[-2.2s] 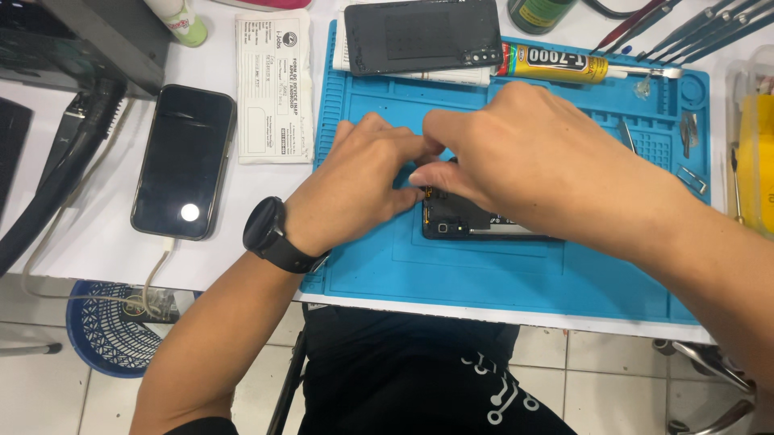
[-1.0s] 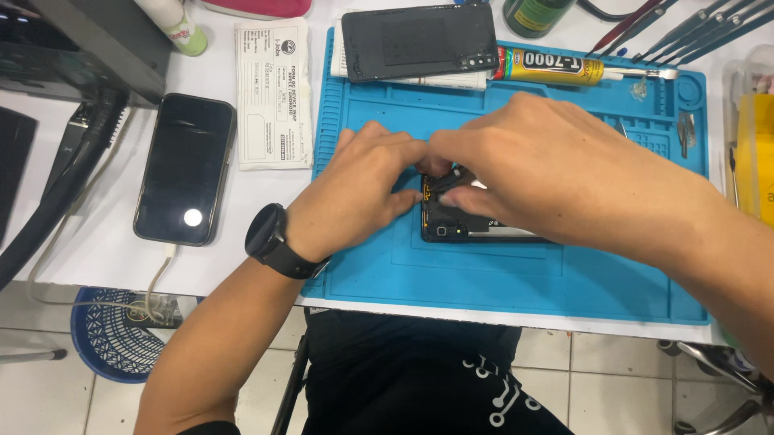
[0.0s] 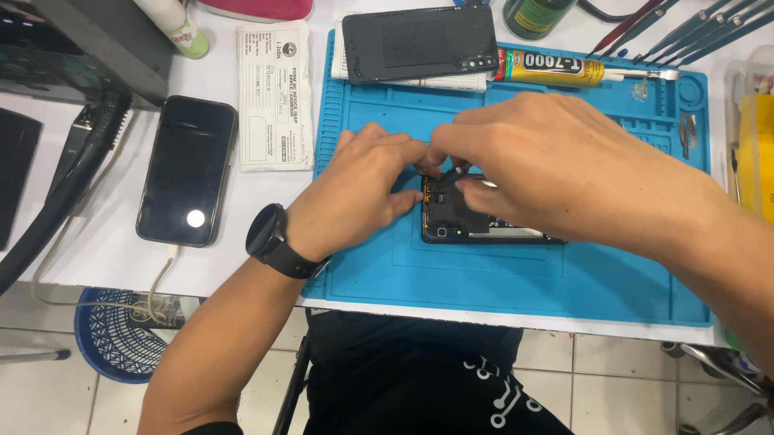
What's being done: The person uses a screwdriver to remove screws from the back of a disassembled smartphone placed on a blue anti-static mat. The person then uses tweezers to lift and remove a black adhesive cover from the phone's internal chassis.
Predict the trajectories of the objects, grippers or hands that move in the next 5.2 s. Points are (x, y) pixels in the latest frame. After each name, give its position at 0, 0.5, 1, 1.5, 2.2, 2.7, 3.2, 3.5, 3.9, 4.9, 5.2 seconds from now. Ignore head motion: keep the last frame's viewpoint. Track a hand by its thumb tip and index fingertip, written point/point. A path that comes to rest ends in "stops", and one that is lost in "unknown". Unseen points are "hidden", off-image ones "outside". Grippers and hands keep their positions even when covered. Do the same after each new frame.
precision screwdriver: (456, 172) (456, 171) (455, 169) (491, 165) (545, 158) (550, 163) (528, 165) (510, 170) (563, 126) (559, 144) (535, 168)
left hand: (416, 200)/(434, 174) (416, 198)/(429, 183) (413, 200)/(441, 165) (414, 199)/(426, 181) (437, 168)/(436, 179) (453, 166)/(449, 179) (455, 156)/(459, 172) (455, 159)/(459, 173) (448, 154)/(454, 168) (419, 137)/(413, 145) (427, 144)/(410, 148)
right hand: (473, 193)/(472, 174) (435, 187)/(481, 173) (469, 187)/(456, 160) (449, 176)/(464, 167) (541, 153)/(542, 149) (549, 158)/(558, 157) (545, 159)/(539, 151) (535, 157)/(517, 164) (584, 133)/(566, 124) (560, 151)/(557, 132) (537, 181)/(539, 164)

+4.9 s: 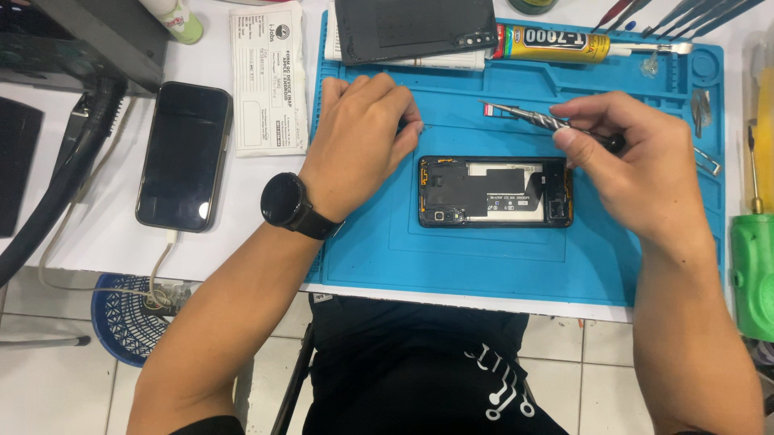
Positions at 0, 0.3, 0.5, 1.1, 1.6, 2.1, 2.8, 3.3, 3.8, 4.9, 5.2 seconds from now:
precision screwdriver: (559, 124) (532, 150) (506, 160) (465, 151) (452, 144) (439, 136) (433, 150) (442, 136) (450, 125) (459, 119) (465, 117)
left hand: (414, 121)/(407, 129) (422, 127)/(405, 132) (423, 131)/(400, 124) (395, 149)/(423, 166) (397, 153)/(406, 171) (392, 148)/(418, 150) (398, 145)/(404, 153) (400, 140)/(421, 142) (400, 143)/(420, 143) (402, 146)/(416, 156) (414, 163)/(421, 153)
right hand: (560, 133)/(557, 112) (534, 163)/(536, 146) (510, 166)/(503, 161) (489, 148)/(476, 143) (432, 153)/(515, 145) (438, 165)/(435, 155) (429, 135)/(486, 134) (447, 124)/(473, 139) (448, 144)/(445, 129) (434, 143)/(443, 109) (447, 134)/(455, 109)

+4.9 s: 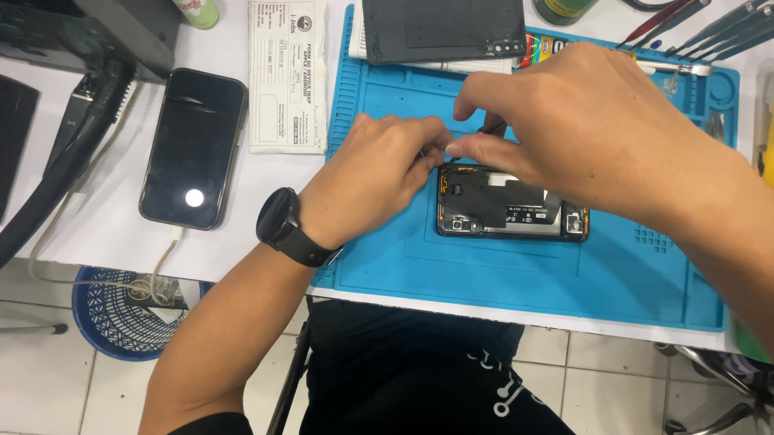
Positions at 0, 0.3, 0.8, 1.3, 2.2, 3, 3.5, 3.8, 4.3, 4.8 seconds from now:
precision screwdriver: (491, 128) (499, 126) (612, 125) (679, 134) (672, 158) (632, 181) (593, 180) (569, 179) (556, 184) (544, 189)
opened smartphone with exposed internals: (513, 203) (513, 203) (513, 203) (513, 203) (505, 205) (492, 199) (511, 204) (521, 211) stops
left hand: (427, 151)/(440, 162) (437, 169)/(445, 159) (430, 138)/(443, 138) (468, 138)/(469, 128) (472, 249)/(503, 167) (441, 244)/(470, 162) (482, 250)/(511, 180) (495, 246)/(525, 163) (493, 252)/(496, 184) (490, 254)/(502, 178)
right hand: (464, 151)/(474, 116) (478, 143)/(488, 117) (587, 111)/(604, 102) (659, 114)/(679, 112) (657, 140)/(665, 136) (606, 158)/(611, 159) (545, 180)/(565, 156) (574, 193)/(559, 168) (531, 180)/(561, 159) (545, 182)/(567, 169)

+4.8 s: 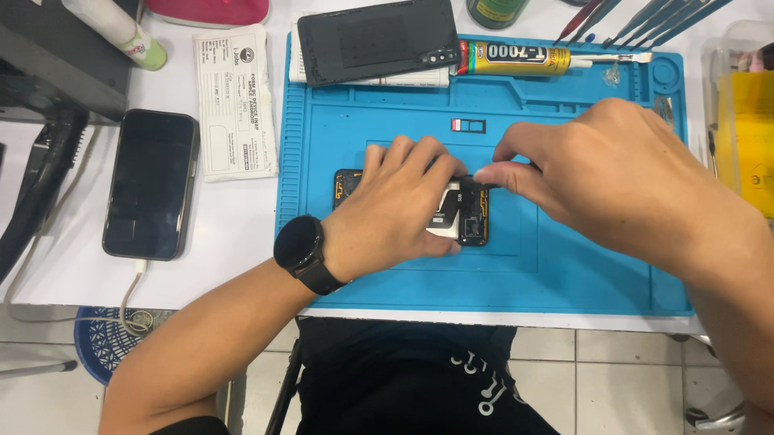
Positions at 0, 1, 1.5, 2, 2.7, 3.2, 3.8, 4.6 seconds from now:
precision screwdriver: (493, 185) (516, 174) (514, 178) (518, 174) (537, 183) (539, 182) (497, 195) (540, 183)
left hand: (455, 254)/(456, 178) (454, 258)/(458, 176) (455, 263)/(460, 175) (464, 220)/(460, 172) (444, 175)/(432, 168) (368, 131)/(363, 129) (379, 141)/(383, 143) (385, 130)/(399, 124)
right hand: (491, 179)/(515, 164) (518, 188)/(505, 163) (517, 206)/(510, 167) (508, 190)/(511, 167) (531, 196)/(530, 177) (531, 196)/(528, 173) (512, 184)/(509, 168) (507, 210)/(531, 168)

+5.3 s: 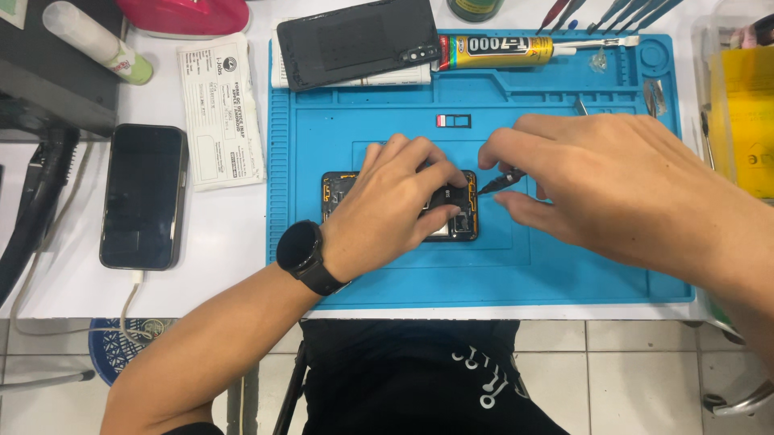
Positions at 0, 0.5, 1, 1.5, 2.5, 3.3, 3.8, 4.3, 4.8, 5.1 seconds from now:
precision screwdriver: (505, 180) (518, 177) (509, 176) (510, 180) (519, 195) (514, 198) (513, 200) (526, 199) (521, 201) (512, 203)
left hand: (456, 216)/(458, 185) (453, 216)/(457, 185) (454, 214)/(456, 185) (459, 206)/(450, 198) (366, 148)/(370, 144) (366, 144)/(374, 142) (377, 151)/(364, 148) (397, 147)/(364, 166) (452, 189)/(400, 195) (448, 190)/(441, 186)
right hand: (510, 207)/(501, 168) (498, 189)/(533, 170) (510, 185)/(507, 165) (509, 186)/(505, 170) (508, 201)/(516, 184) (525, 213)/(509, 193) (507, 231)/(513, 193) (503, 228)/(522, 192) (508, 212)/(528, 192) (509, 229)/(512, 197)

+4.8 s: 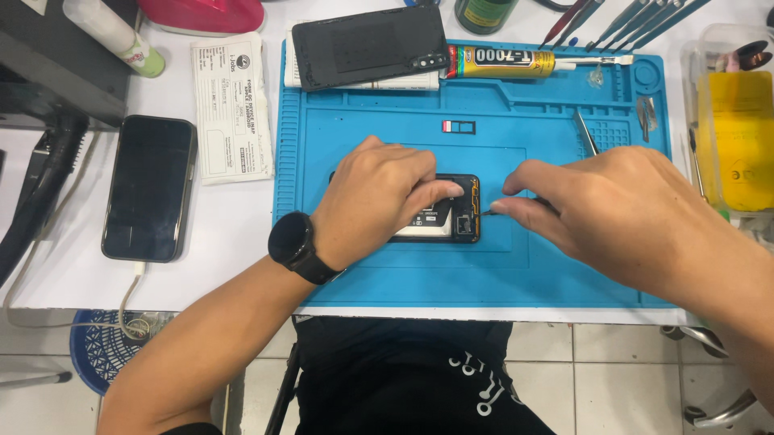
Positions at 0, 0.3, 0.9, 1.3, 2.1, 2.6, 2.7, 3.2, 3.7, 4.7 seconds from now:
precision screwdriver: (522, 205) (513, 206) (515, 202) (515, 202) (517, 203) (523, 199) (530, 196) (562, 197) (543, 203) (559, 197)
left hand: (457, 191)/(406, 196) (452, 192)/(447, 188) (464, 223)/(470, 204) (465, 221)/(470, 206) (465, 218)/(471, 210) (475, 218)/(474, 210) (477, 211)/(471, 206) (461, 195)/(461, 212) (468, 210)/(472, 210) (456, 196)/(462, 214)
right hand: (510, 216)/(528, 197) (511, 232)/(514, 201) (527, 216)/(509, 192) (512, 229)/(520, 196) (519, 211)/(532, 204) (521, 214)/(519, 188) (531, 218)/(526, 191) (557, 208)/(560, 189) (535, 217)/(533, 196) (548, 207)/(555, 194)

